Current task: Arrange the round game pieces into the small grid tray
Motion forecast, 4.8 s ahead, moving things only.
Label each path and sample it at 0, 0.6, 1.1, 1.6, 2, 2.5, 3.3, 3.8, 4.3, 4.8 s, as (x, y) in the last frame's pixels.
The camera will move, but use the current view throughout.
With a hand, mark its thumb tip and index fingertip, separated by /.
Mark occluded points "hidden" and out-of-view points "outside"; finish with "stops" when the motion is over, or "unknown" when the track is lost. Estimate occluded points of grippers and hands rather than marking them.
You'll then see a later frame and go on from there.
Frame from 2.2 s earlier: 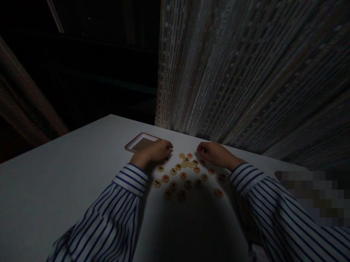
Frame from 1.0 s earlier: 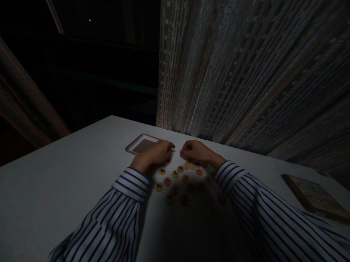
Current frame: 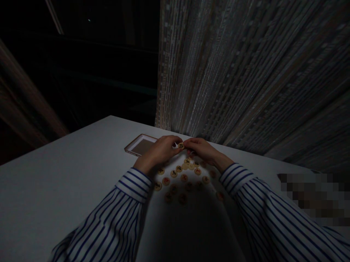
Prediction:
round wooden piece with black character: (181, 146) (176, 156) (176, 161) (175, 162) hidden hidden hidden hidden (175, 163) (175, 163)
round wooden piece with black character: (191, 167) (191, 167) (192, 167) (191, 166) (194, 160) (194, 157) (191, 155) (189, 153) (178, 151) (176, 154)
left hand: (184, 148)/(183, 144) (178, 159)/(177, 160) (177, 162)/(176, 160) (176, 163)/(175, 161) (179, 160)/(180, 153) (191, 161)/(190, 151) (192, 159)/(192, 154) (190, 156)/(190, 153) (180, 153)/(179, 149) (178, 155)/(176, 158)
right hand: (183, 144)/(182, 147) (191, 157)/(188, 159) (194, 169)/(191, 167) (193, 169)/(191, 168) (195, 161)/(194, 161) (195, 156)/(195, 156) (194, 155)/(194, 156) (193, 153)/(193, 153) (193, 155)/(192, 154) (191, 162)/(189, 160)

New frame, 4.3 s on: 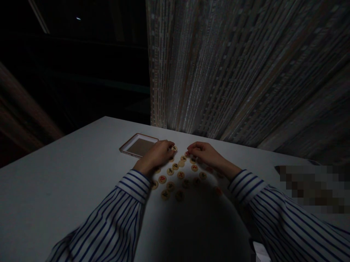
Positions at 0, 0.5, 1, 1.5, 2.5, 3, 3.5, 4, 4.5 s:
round wooden piece with red character: (181, 163) (181, 163) (181, 163) (182, 163) (195, 146) (202, 150) (209, 154) (225, 163) (246, 170)
left hand: (176, 151)/(175, 147) (174, 153)/(172, 155) (173, 154)/(172, 157) (170, 147)/(172, 143) (194, 151)/(194, 139) (201, 155)/(201, 148) (208, 160)/(209, 154) (221, 167)/(221, 160) (241, 175)/(240, 165)
right hand: (189, 152)/(188, 151) (187, 158)/(185, 157) (187, 163)/(181, 163) (185, 167)/(179, 165) (195, 147)/(195, 146) (204, 150)/(204, 149) (215, 155)/(212, 155) (267, 174)/(257, 172) (289, 185)/(274, 180)

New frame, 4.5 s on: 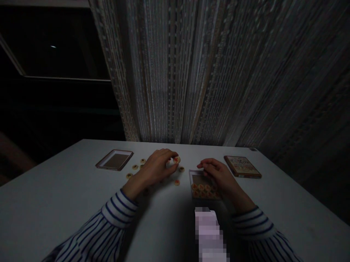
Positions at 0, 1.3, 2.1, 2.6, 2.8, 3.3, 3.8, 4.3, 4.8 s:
round wooden piece with red character: (177, 159) (201, 178) (203, 180) (204, 181) (204, 181) (202, 182) (202, 180) (205, 178) (213, 176)
left hand: (177, 164)/(178, 158) (201, 184)/(203, 176) (205, 188)/(207, 184) (204, 187)/(206, 181) (204, 185)/(206, 179) (202, 183)/(203, 179) (201, 181)/(201, 178) (198, 180)/(199, 178) (191, 183)/(191, 178)
right hand: (202, 164)/(201, 164) (206, 173)/(207, 174) (205, 182)/(205, 181) (207, 180)/(207, 179) (207, 180)/(206, 178) (206, 184)/(202, 178) (203, 186)/(199, 178) (207, 183)/(202, 176) (214, 179)/(210, 175)

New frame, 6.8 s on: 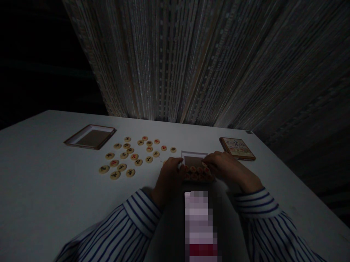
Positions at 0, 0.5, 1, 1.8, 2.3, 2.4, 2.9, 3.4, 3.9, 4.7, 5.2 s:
round wooden piece with red character: (164, 148) (164, 148) (164, 148) (164, 148) (164, 148) (164, 148) (164, 148) (164, 148) (164, 148) (171, 138) (185, 140)
left hand: (181, 166)/(183, 159) (182, 166)/(184, 159) (182, 166)/(183, 159) (182, 166)/(184, 160) (177, 157)/(179, 158) (176, 155)/(177, 155) (162, 133)/(162, 133) (164, 146)/(164, 142) (163, 150)/(165, 153) (173, 138)/(173, 138) (187, 142)/(189, 139)
right hand: (207, 164)/(205, 167) (209, 164)/(206, 167) (209, 164)/(207, 168) (206, 161)/(202, 158) (208, 151)/(204, 151) (207, 148)/(203, 148) (193, 136)/(190, 137) (193, 140)/(191, 141) (192, 142)/(189, 142) (192, 141)/(189, 141) (195, 139)/(189, 141)

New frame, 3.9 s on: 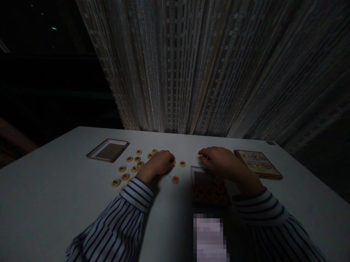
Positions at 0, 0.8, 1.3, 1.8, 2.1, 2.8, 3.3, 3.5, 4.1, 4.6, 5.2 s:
round wooden piece with red character: (173, 162) (179, 152) (193, 156) (203, 163) (207, 166) (206, 166) (207, 161) (207, 159) stops
left hand: (172, 164)/(174, 167) (181, 153)/(182, 152) (195, 159)/(198, 154) (203, 167)/(204, 158) (205, 171)/(204, 162) (205, 171)/(200, 162) (205, 166)/(203, 159) (206, 163)/(205, 157) (206, 158)/(201, 155) (203, 154)/(202, 155) (208, 158)/(203, 157)
right hand: (201, 157)/(199, 156) (202, 157)/(199, 155) (204, 155)/(198, 157) (209, 158)/(212, 157) (208, 163)/(211, 161) (209, 164)/(210, 160) (210, 163)/(205, 156) (211, 162)/(202, 154) (208, 162)/(204, 155) (206, 161)/(205, 158) (205, 163)/(203, 159)

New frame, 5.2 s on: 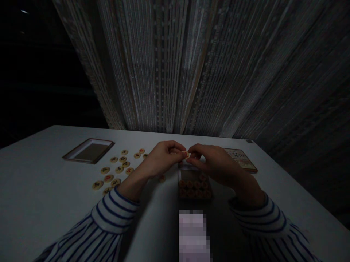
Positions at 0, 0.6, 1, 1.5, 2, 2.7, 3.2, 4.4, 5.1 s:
round wooden piece with red character: (188, 154) (188, 157) (187, 160) (191, 165) (195, 171) (195, 175) (195, 176) stops
left hand: (190, 154)/(187, 154) (186, 153)/(188, 154) (186, 158)/(187, 154) (179, 158)/(182, 154) (176, 164)/(179, 158) (176, 165)/(179, 161) (176, 166)/(179, 162) stops
right hand: (188, 160)/(187, 156) (189, 160)/(187, 155) (189, 163)/(187, 160) (192, 167)/(192, 165) (197, 172)/(195, 172) (198, 175)/(196, 175) (197, 175)/(195, 175) (200, 175)/(195, 175) (201, 174)/(199, 176)

